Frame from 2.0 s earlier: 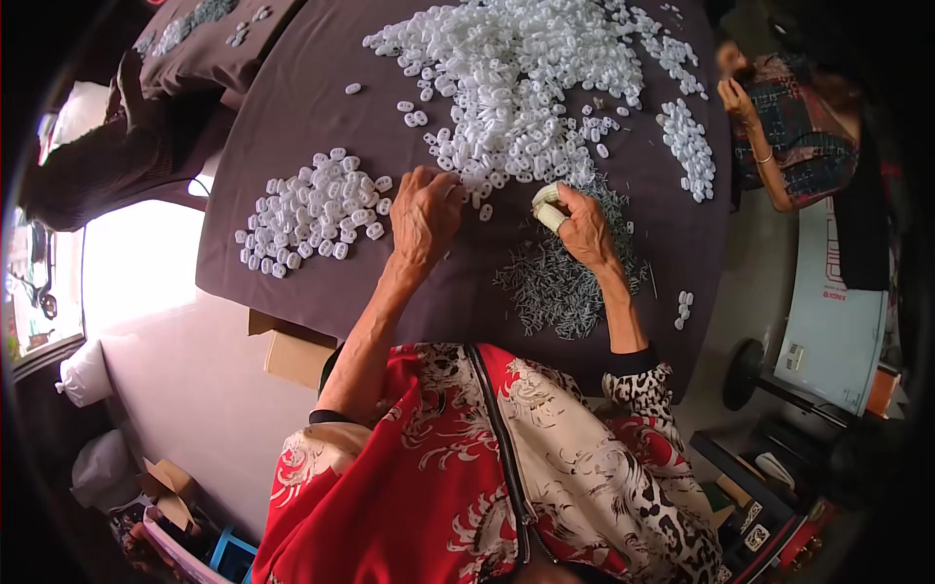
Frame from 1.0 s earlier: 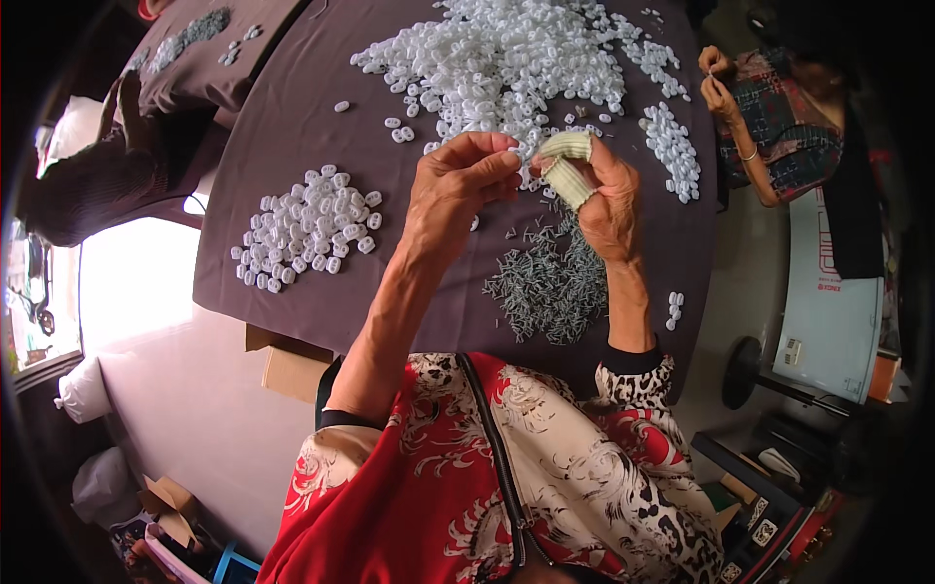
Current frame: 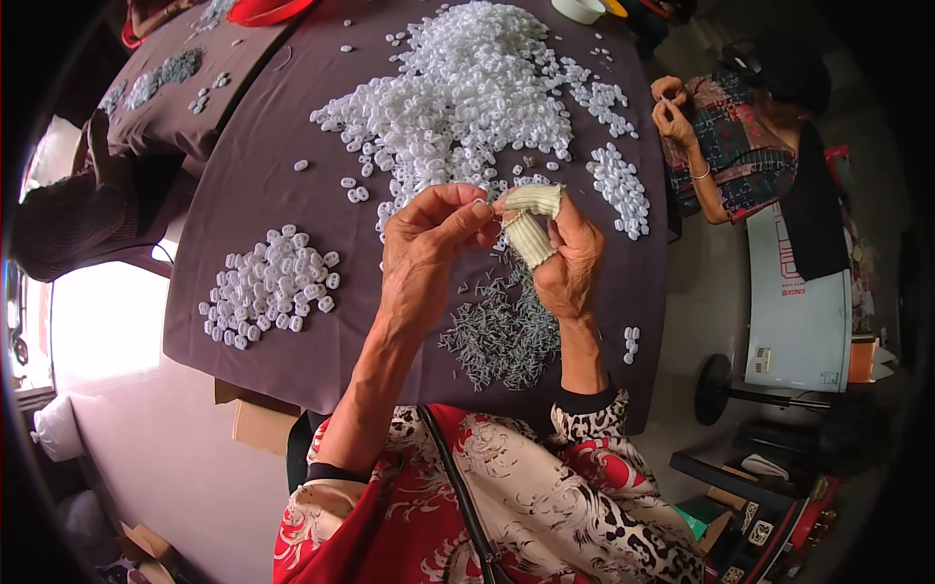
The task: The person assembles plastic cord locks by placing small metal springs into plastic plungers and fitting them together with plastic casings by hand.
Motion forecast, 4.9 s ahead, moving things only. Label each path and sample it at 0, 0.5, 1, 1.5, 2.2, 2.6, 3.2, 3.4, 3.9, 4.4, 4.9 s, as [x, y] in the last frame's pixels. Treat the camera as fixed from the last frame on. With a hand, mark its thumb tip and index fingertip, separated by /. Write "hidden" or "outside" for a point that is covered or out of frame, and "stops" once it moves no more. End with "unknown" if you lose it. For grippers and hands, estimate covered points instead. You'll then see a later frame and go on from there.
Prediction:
white plastic plunger: [482, 203] [490, 195] [481, 206] [486, 205] [497, 222] [499, 226] [506, 229] [505, 230] [498, 227] [417, 189] [370, 185]
small metal spring: [497, 213] [503, 208] [493, 219] [502, 215] [512, 228] [513, 231] [517, 233] [516, 234] [508, 231] hidden hidden
left hand: [482, 204]/[482, 202] [485, 201]/[482, 188] [475, 209]/[474, 194] [479, 214]/[482, 195] [495, 232]/[497, 217] [496, 234]/[499, 220] [505, 236]/[505, 222] [503, 236]/[503, 225] [498, 235]/[498, 224] [413, 197]/[417, 185] [369, 194]/[373, 178]
right hand: [524, 222]/[510, 196] [537, 217]/[520, 194] [530, 227]/[506, 204] [538, 220]/[518, 203] [552, 228]/[522, 199] [551, 230]/[524, 203] [545, 230]/[525, 208] [546, 229]/[524, 207] [539, 228]/[513, 202] [506, 227]/[489, 202] [437, 264]/[435, 258]

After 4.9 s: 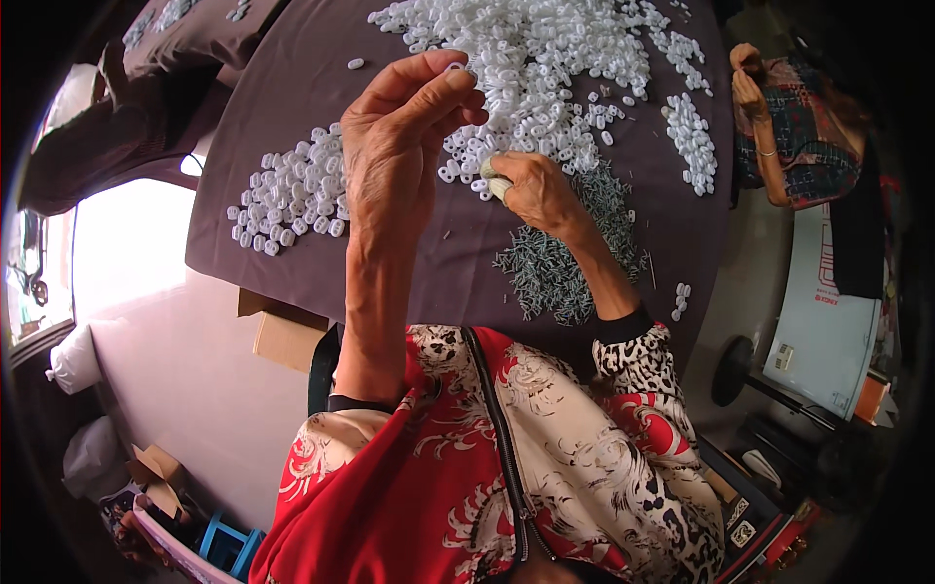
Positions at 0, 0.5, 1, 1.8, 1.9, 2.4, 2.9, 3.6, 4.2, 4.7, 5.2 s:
white plastic plunger: [457, 69] [481, 77] [568, 130] [584, 135] [587, 135] [586, 137] [587, 142] [592, 143] [589, 137] [585, 138] [588, 126]
small metal spring: hidden hidden [581, 138] [592, 139] [593, 139] [601, 139] [600, 141] [604, 151] hidden hidden [600, 130]
white oval plastic casing: hidden hidden [603, 128] [603, 131] [611, 131] [614, 127] [612, 129] [611, 130] [598, 121] [591, 123] [599, 109]
left hand: [456, 77]/[460, 63] [484, 82]/[485, 73] [571, 135]/[569, 124] [585, 139]/[585, 129] [593, 141]/[592, 131] [595, 145]/[593, 140] [601, 151]/[596, 148] [603, 157]/[600, 141] [597, 149]/[593, 139] [589, 151]/[586, 140] [590, 136]/[586, 127]
right hand: [499, 179]/[498, 172] [500, 170]/[502, 170] [628, 129]/[607, 101] [621, 153]/[609, 107] [625, 150]/[615, 106] [639, 141]/[624, 103] [643, 136]/[620, 103] [641, 142]/[626, 113] [629, 151]/[610, 118] [632, 149]/[610, 121] [623, 131]/[609, 105]

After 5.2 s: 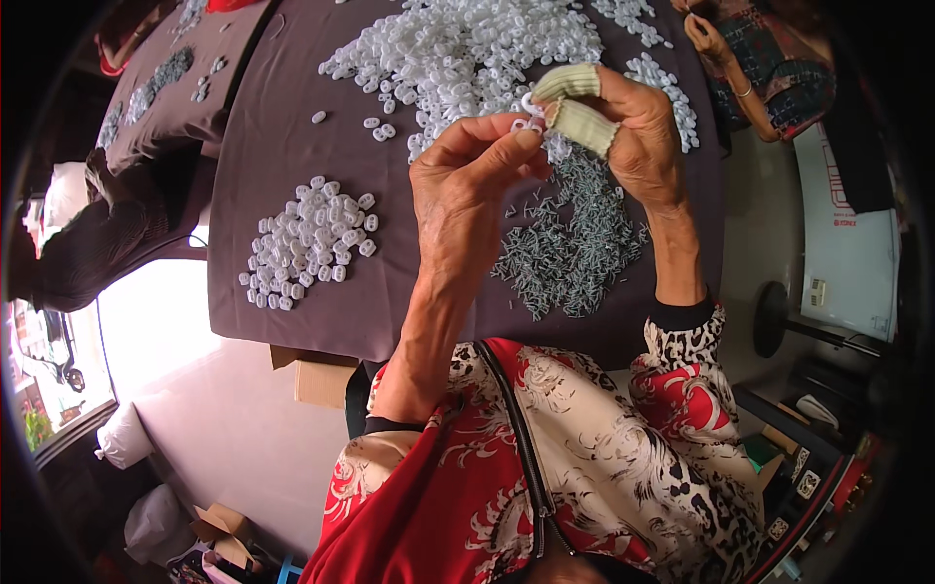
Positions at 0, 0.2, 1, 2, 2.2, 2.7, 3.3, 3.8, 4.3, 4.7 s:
white plastic plunger: [524, 126] [518, 118] [560, 96] [559, 107] [555, 105] [529, 100] [525, 101] [538, 107] stops
small metal spring: [538, 126] [534, 121] [576, 97] hidden hidden [543, 99] [538, 100] [556, 107] stops
white oval plastic casing: [532, 105] [558, 94] [574, 68] [557, 85] [552, 86] [566, 88] [560, 81] [567, 67] [560, 76] [556, 75]
left hand: [527, 136]/[525, 127] [521, 129]/[521, 117] [560, 105]/[561, 96] [561, 114]/[561, 104] [557, 114]/[558, 104] [532, 107]/[530, 95] [528, 111]/[524, 100] [538, 117]/[538, 103] stops
right hand: [562, 119]/[540, 98] [582, 103]/[561, 75] [607, 98]/[585, 76] [617, 112]/[578, 71] [605, 111]/[575, 71] [583, 90]/[568, 64] [584, 89]/[561, 59] [596, 70]/[578, 43] [594, 80]/[572, 51] [592, 82]/[572, 50]

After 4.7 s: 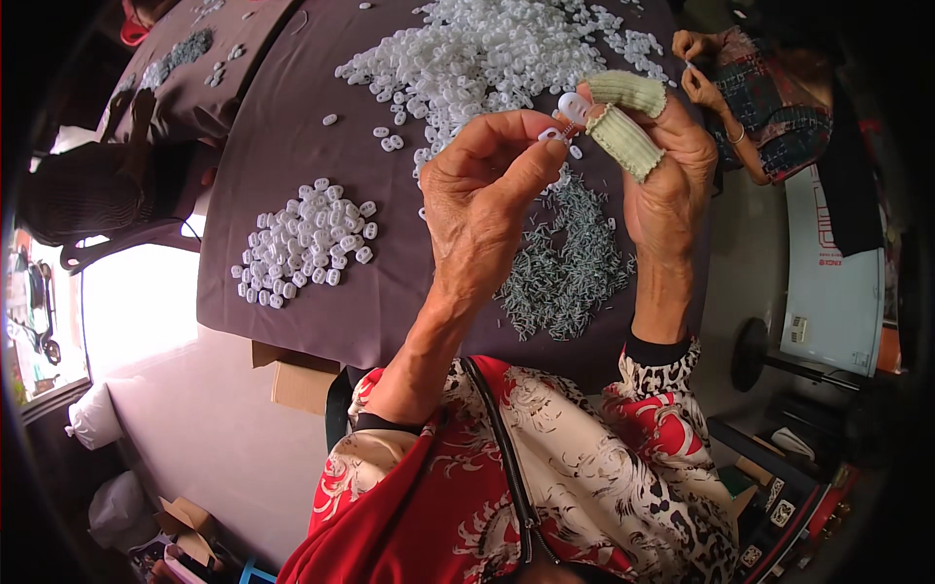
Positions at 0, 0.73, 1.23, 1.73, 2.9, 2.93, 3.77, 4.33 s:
white oval plastic casing: [574, 108] [573, 114] [571, 115] [568, 118] [562, 126] stops
right hand: [606, 118]/[592, 87] [604, 123]/[591, 88] [605, 130]/[591, 92] [605, 135]/[587, 99] [617, 147]/[575, 105] [616, 147]/[576, 106] [591, 142]/[576, 109] [592, 148]/[570, 115]

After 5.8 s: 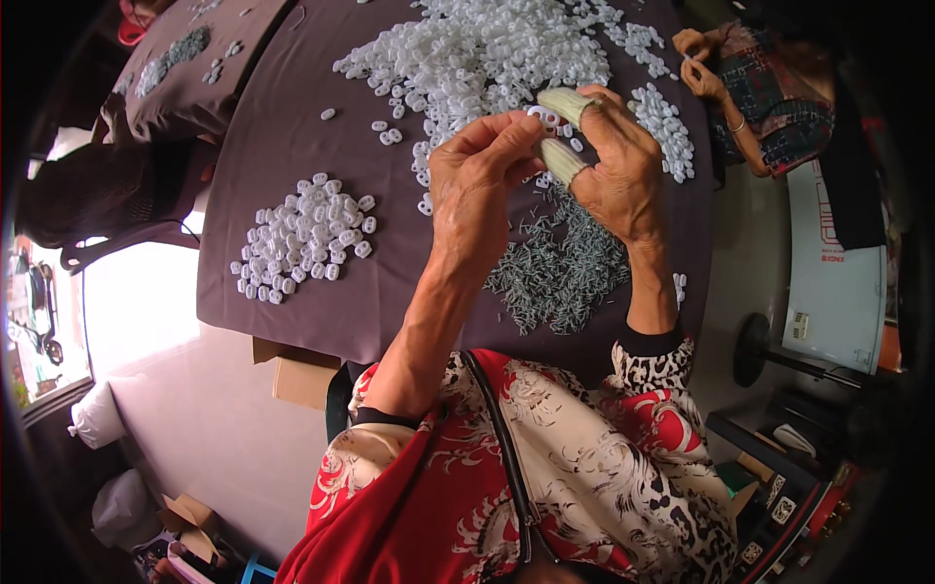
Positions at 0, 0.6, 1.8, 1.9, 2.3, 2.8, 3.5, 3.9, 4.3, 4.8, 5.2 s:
white plastic plunger: [535, 114] [541, 122] hidden hidden [545, 127] hidden hidden hidden hidden [555, 141] [552, 131]
white oval plastic casing: [545, 118] [549, 126] [551, 131] [552, 131] [553, 132] [553, 135] [554, 141] [555, 144] [554, 149] [563, 146] [561, 134]
left hand: [529, 119]/[536, 122] [536, 125]/[543, 126] [541, 129]/[545, 132] [541, 129]/[545, 133] [536, 125]/[544, 130] [541, 132]/[542, 135] [544, 143]/[547, 140] [544, 147]/[548, 146] [546, 153]/[548, 154] [546, 138]/[553, 145] [548, 139]/[554, 134]
right hand: [562, 141]/[558, 97] [555, 151]/[564, 114] [565, 147]/[564, 119] [564, 148]/[565, 122] [551, 148]/[568, 126] [555, 151]/[570, 131] [570, 151]/[574, 143] [577, 157]/[573, 147] [578, 164]/[576, 155] [563, 163]/[568, 132] [572, 156]/[574, 115]

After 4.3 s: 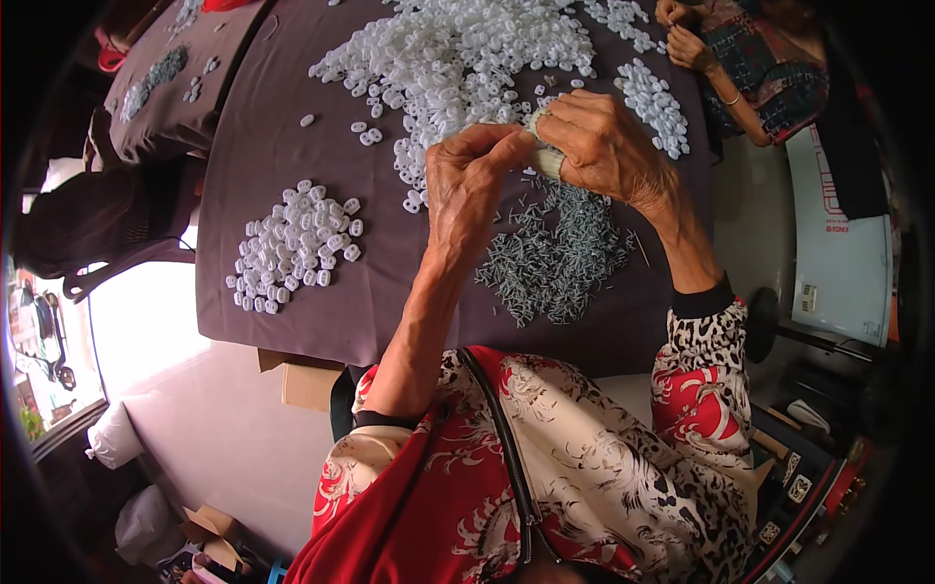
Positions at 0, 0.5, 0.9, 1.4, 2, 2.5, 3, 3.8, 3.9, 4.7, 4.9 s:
small metal spring: hidden hidden hidden hidden [426, 262] [428, 261] [469, 247] hidden hidden hidden hidden
white plastic plunger: hidden hidden hidden hidden hidden hidden hidden hidden hidden [415, 172] [436, 171]
left hand: [524, 139]/[528, 140] [522, 124]/[531, 130] [522, 125]/[530, 119] [523, 125]/[526, 116] [310, 222]/[301, 212] [421, 241]/[414, 234] [463, 255]/[458, 261] [405, 175]/[393, 172] [408, 175]/[397, 170] [412, 175]/[404, 173] [433, 175]/[425, 174]
right hand: [561, 148]/[557, 138] [545, 148]/[546, 115] [552, 140]/[549, 97] [550, 139]/[542, 97] [503, 192]/[500, 182] [505, 210]/[498, 200] [481, 240]/[468, 230] [522, 224]/[498, 214] [522, 226]/[498, 215] [511, 215]/[495, 210] [519, 197]/[498, 189]

